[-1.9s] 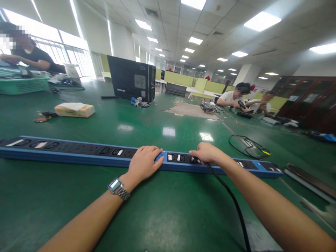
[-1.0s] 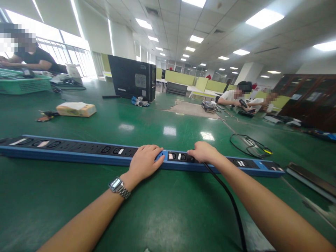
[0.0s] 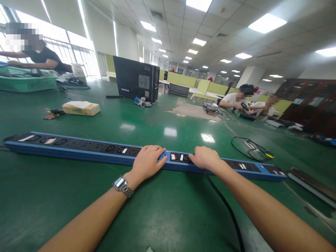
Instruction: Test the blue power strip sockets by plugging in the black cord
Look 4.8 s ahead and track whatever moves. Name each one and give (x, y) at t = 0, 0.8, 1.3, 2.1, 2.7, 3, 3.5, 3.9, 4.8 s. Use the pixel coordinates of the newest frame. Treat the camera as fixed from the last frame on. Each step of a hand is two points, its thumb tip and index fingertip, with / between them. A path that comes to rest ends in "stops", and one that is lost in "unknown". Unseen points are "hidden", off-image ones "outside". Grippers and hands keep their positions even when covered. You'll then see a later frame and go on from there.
black power cord with plug: (220, 195) (213, 191) (214, 192) (171, 199) (173, 197) (172, 181) (130, 209) (133, 209) (172, 196)
left hand: (166, 156)/(166, 151) (172, 158)/(172, 156) (204, 159)/(204, 167) (166, 149)/(163, 164) (168, 151)/(166, 165) (146, 134)/(152, 144) (131, 145)/(123, 158) (134, 147)/(128, 161) (169, 150)/(160, 165)
right hand: (190, 155)/(196, 156) (201, 148)/(203, 156) stops

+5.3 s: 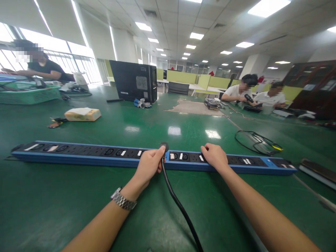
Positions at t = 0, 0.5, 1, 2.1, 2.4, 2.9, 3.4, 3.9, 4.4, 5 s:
black power cord with plug: (172, 193) (189, 199) (204, 197) (213, 193) (213, 191) (217, 192) (210, 195) (229, 185) (289, 193) (274, 190)
left hand: (165, 147)/(164, 163) (187, 151)/(188, 167) (197, 149)/(199, 166) (192, 160)/(195, 152) (191, 162)/(195, 156) (184, 157)/(187, 154) stops
right hand: (202, 146)/(204, 153) (202, 144)/(204, 152) (201, 144)/(204, 152) (190, 146)/(196, 153) (190, 147)/(194, 157) (193, 151)/(194, 159) (193, 152)/(195, 158) (204, 137)/(202, 137) (234, 150)/(242, 158) (227, 154)/(236, 160)

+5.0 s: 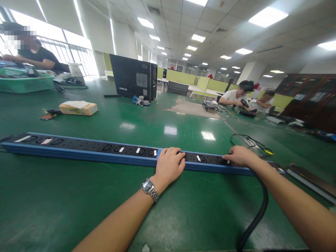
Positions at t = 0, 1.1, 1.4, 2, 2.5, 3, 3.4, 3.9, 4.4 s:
black power cord with plug: (265, 191) (294, 198) (297, 200) (296, 203) (297, 205) (298, 206) (299, 207) (297, 214) (310, 204)
right hand: (223, 156)/(232, 162) (246, 154)/(254, 157) (250, 158)/(256, 161) stops

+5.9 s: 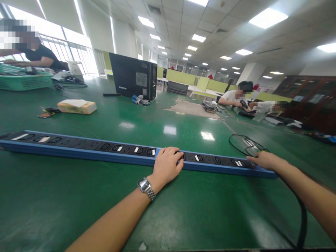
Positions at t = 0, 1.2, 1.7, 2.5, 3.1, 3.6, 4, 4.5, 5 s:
black power cord with plug: (301, 203) hidden (269, 194) (266, 197) (240, 186) (222, 187) (222, 189) (222, 190) (211, 191)

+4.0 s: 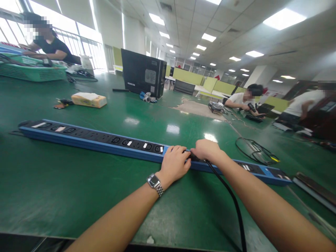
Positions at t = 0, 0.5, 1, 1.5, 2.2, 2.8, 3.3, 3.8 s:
black power cord with plug: (230, 191) (229, 193) (218, 192) (218, 192) (205, 181) (176, 191) (181, 191) (179, 189)
left hand: (190, 159)/(191, 155) (190, 159)/(191, 155) (190, 159)/(191, 155) (200, 165)/(200, 157) (191, 140)/(187, 135) (173, 153)/(170, 150) (176, 143)/(172, 149) (170, 148)/(171, 142)
right hand: (192, 149)/(198, 149) (193, 148)/(199, 150) (194, 143)/(200, 151) (201, 146)/(202, 152) stops

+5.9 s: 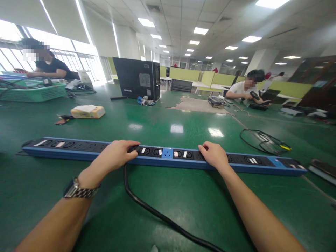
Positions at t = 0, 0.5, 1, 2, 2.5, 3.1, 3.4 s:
black power cord with plug: (146, 206) (159, 198) (177, 194) (176, 195) (204, 195) (210, 196) (207, 194)
left hand: (137, 151)/(139, 144) (155, 144)/(157, 140) (169, 149)/(170, 145) (170, 150)/(172, 148) (202, 151)/(203, 149) (203, 146)/(202, 155) (199, 149)/(203, 149)
right hand: (200, 146)/(202, 151) (200, 145)/(203, 152) (200, 146)/(202, 151) (200, 146)/(202, 151) (207, 137)/(206, 146) (202, 143)/(201, 151) (197, 148)/(196, 151)

